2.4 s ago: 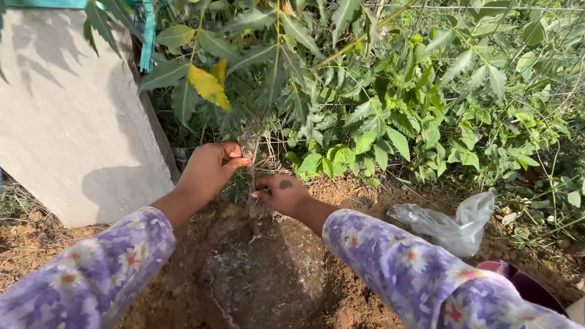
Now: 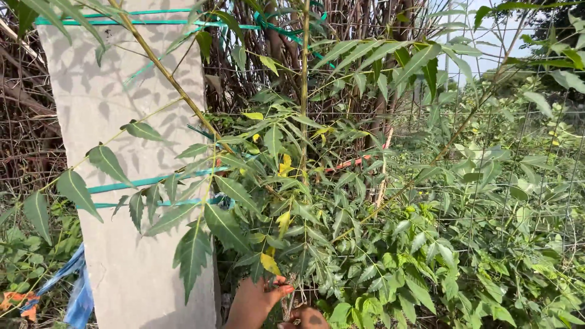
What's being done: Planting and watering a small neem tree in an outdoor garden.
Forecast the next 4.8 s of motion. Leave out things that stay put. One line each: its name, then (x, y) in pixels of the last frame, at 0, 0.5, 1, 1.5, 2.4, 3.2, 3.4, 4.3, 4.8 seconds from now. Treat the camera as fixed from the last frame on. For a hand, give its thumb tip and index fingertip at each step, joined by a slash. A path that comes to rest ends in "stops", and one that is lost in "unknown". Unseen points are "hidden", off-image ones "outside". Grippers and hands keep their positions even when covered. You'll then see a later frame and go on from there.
small neem sapling: (302, 210) (298, 227) (298, 253) (291, 279) outside stops
left hand: (287, 290)/(278, 287) (290, 282)/(272, 278) (292, 304)/(282, 299) (291, 299)/(286, 299) outside outside outside outside outside
right hand: (283, 328)/(298, 316) (282, 322)/(292, 323) outside outside outside outside outside outside outside

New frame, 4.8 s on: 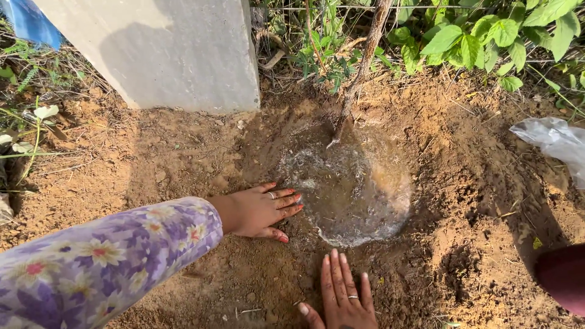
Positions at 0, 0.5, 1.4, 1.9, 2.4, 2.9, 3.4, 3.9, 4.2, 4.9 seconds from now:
left hand: (284, 240)/(301, 204) (281, 241)/(298, 206) (276, 234)/(301, 201) (310, 233)/(330, 198) (338, 228)/(343, 209) (342, 211)/(342, 192) (322, 210)/(317, 187) (316, 201)/(312, 173) (320, 226)/(317, 199) (326, 244)/(321, 217)
right hand: (307, 301)/(328, 259) (311, 286)/(331, 248) (291, 278)/(312, 242) (308, 257)/(320, 232) (304, 258)/(318, 234) (306, 253)/(323, 223) (383, 227)/(398, 204) (402, 217)/(418, 191) (374, 237)/(387, 214) (327, 255)/(337, 227)

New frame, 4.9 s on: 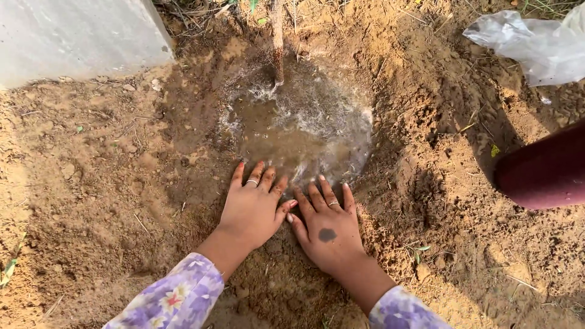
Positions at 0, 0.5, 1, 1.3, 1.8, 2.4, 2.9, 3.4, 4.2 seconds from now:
left hand: (290, 206)/(281, 177) (289, 198)/(285, 174) (295, 205)/(281, 166) (312, 212)/(296, 170) (290, 203)/(272, 167) (333, 227)/(317, 181) (344, 228)/(336, 178) (327, 207)/(315, 157) (264, 178)/(240, 135)
right hand: (293, 219)/(300, 185) (302, 206)/(301, 185) (365, 174)/(379, 141) (322, 205)/(334, 167) (303, 237)/(314, 193) (354, 205)/(381, 168) (393, 175)/(430, 144) (394, 124)/(426, 90) (398, 102)/(428, 67)

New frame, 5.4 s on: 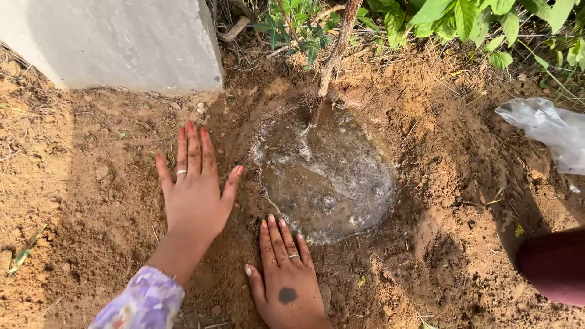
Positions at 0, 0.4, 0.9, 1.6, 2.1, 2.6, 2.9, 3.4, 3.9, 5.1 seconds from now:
left hand: (239, 170)/(202, 132) (255, 178)/(224, 140) (248, 166)/(216, 132) (256, 175)/(224, 137) (262, 180)/(232, 143) (255, 202)/(225, 160) (262, 218)/(234, 170) (266, 240)/(244, 188) (303, 278)/(287, 217) outside/(334, 279)
right hand: (250, 267)/(267, 224) (251, 264)/(267, 221) (251, 265)/(268, 224) (253, 265)/(268, 225) (254, 267)/(268, 224) (251, 264)/(267, 222) (250, 266)/(265, 222) (251, 274)/(264, 235) (299, 274)/(310, 234) (327, 280)/(334, 234)

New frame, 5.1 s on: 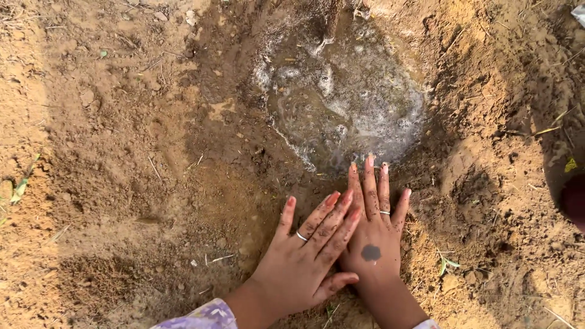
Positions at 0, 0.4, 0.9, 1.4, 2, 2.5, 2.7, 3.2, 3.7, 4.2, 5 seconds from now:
left hand: (359, 278)/(356, 210) (364, 227)/(351, 172) (344, 147)/(343, 99) (348, 141)/(333, 123) (334, 147)/(316, 120) (344, 170)/(327, 124) (349, 202)/(336, 156) (350, 209)/(335, 163) (328, 212)/(315, 168) (253, 155)/(235, 114) (253, 117)/(225, 71)
right hand: (346, 213)/(356, 165) (348, 201)/(353, 161) (347, 146)/(364, 105) (350, 147)/(364, 125) (370, 156)/(382, 128) (360, 177)/(370, 149) (353, 202)/(361, 166) (340, 208)/(343, 173) (331, 208)/(336, 173) (264, 198)/(276, 159) (257, 204)/(270, 163)

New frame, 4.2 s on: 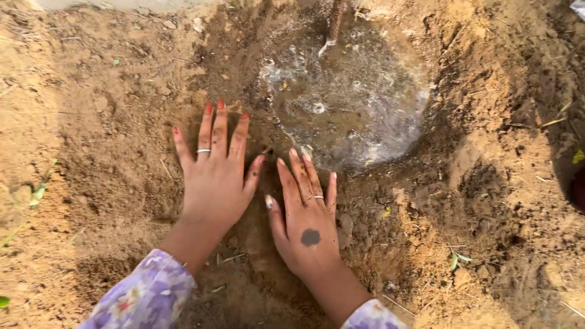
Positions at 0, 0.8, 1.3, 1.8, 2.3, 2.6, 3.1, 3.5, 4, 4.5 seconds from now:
left hand: (262, 156)/(245, 117) (262, 120)/(235, 76) (286, 154)/(263, 106) (292, 177)/(289, 136) (306, 189)/(295, 142) (309, 191)/(298, 141) (332, 202)/(310, 143) (346, 179)/(335, 130) (358, 219)/(343, 167) (365, 239)/(348, 177)
right hand: (274, 198)/(285, 160) (267, 204)/(279, 164) (269, 204)/(282, 164) (276, 211)/(286, 175) (352, 197)/(362, 154) (392, 179)/(406, 139) (385, 175)/(403, 142) (348, 167)/(364, 128) (359, 204)/(366, 170) (336, 227)/(346, 180)

